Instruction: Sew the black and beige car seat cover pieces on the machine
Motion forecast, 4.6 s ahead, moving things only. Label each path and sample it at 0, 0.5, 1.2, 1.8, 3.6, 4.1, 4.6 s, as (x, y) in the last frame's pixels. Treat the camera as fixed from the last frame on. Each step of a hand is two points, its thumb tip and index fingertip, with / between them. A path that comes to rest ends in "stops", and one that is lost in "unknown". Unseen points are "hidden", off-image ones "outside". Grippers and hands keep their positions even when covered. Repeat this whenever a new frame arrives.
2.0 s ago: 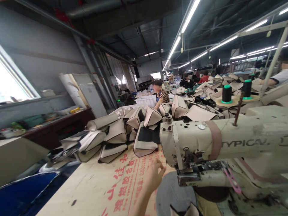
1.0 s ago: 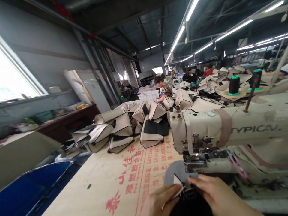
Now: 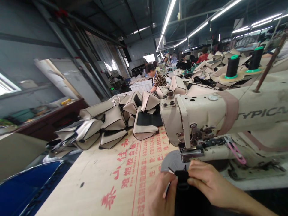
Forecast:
beige and black sewn piece: (187, 197) (190, 194) (189, 199) (191, 196) (163, 176) (149, 184) (151, 184)
left hand: (173, 183)/(176, 180) (174, 185)/(182, 171) (179, 181)/(182, 182) (179, 177)/(186, 174) (172, 140)/(175, 140) (182, 167)/(174, 167) (180, 155)/(174, 161)
right hand: (187, 180)/(195, 189) (190, 179)/(197, 186) (194, 176)/(187, 174) (192, 176)/(185, 174) (181, 158)/(175, 160) unknown

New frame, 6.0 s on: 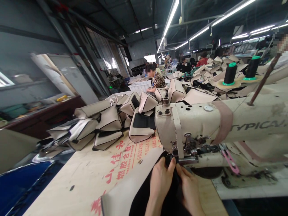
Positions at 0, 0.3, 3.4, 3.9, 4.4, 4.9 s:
beige and black sewn piece: (140, 191) (139, 190) (126, 195) stops
pink thread snips: (231, 162) (231, 162) (231, 162) (233, 187) (201, 210) (194, 194)
right hand: (178, 165)/(175, 165) (177, 164)/(173, 163) (230, 177)/(228, 182) (231, 184)/(220, 181) (198, 209)/(192, 211) (193, 195)/(188, 193)

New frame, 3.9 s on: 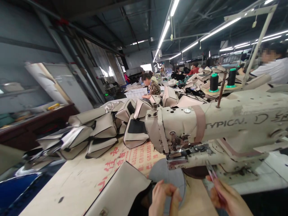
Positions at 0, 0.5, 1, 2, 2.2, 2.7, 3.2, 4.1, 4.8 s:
pink thread snips: (214, 180) (183, 197) (177, 184) (178, 170) (175, 170) (180, 160) (178, 160) (176, 163) (172, 162)
right hand: (214, 179)/(207, 179) (183, 199)/(179, 204) (178, 188)/(176, 188) (171, 173)/(173, 177) (172, 168)/(173, 172) (178, 159)/(181, 156) (176, 158)/(181, 159) (176, 160)/(177, 158) (174, 161)/(175, 160)

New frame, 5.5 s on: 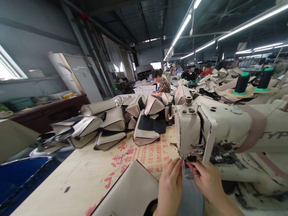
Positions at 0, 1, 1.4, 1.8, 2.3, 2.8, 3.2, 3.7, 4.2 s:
pink thread snips: (194, 169) (215, 179) (229, 193) (246, 211) (217, 196) (213, 174) (206, 174) (213, 171) (216, 171)
left hand: (178, 171)/(184, 163) (189, 188)/(194, 191) (207, 212)/(212, 215) (198, 211)/(205, 208) (193, 193)/(197, 191) (184, 167)/(187, 167) (186, 173)/(189, 173) (186, 165)/(188, 164) (188, 164)/(189, 166)
right hand: (197, 168)/(191, 165) (199, 179)/(195, 181) unknown

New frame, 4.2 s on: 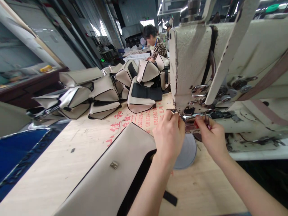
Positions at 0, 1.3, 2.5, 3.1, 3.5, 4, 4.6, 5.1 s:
pink thread snips: (207, 123) (200, 132) (199, 125) (198, 125) (195, 127) (187, 128) (185, 127) (193, 131)
left hand: (179, 119)/(180, 121) (180, 135)/(186, 132) (174, 122)/(178, 122) (175, 122)/(179, 121) (175, 123)/(179, 121) (175, 122)/(179, 122) (174, 124)/(179, 119) (175, 125)/(180, 124)
right hand: (198, 118)/(197, 128) (188, 131)/(189, 137) (190, 123)/(192, 122) (190, 122)/(193, 122) (188, 123)/(190, 121) (183, 121)/(185, 122) (185, 123)/(184, 121) (189, 128)/(187, 123)

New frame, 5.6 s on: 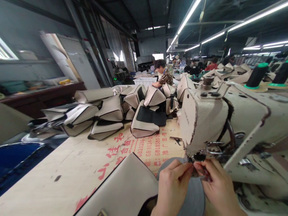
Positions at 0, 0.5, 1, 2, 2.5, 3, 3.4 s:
pink thread snips: (206, 175) (214, 173) (213, 173) (212, 174) (211, 174) (210, 173) (204, 173)
left hand: (189, 169)/(195, 169) (186, 163)/(190, 163) (186, 162)/(190, 164) (186, 161)/(191, 164) (186, 162)/(190, 163) stops
right hand: (200, 169)/(197, 166) (206, 167)/(207, 164) (204, 165)/(207, 166) (204, 166)/(207, 166) (203, 166)/(207, 165) (202, 165)/(206, 165) (199, 164)/(199, 162)

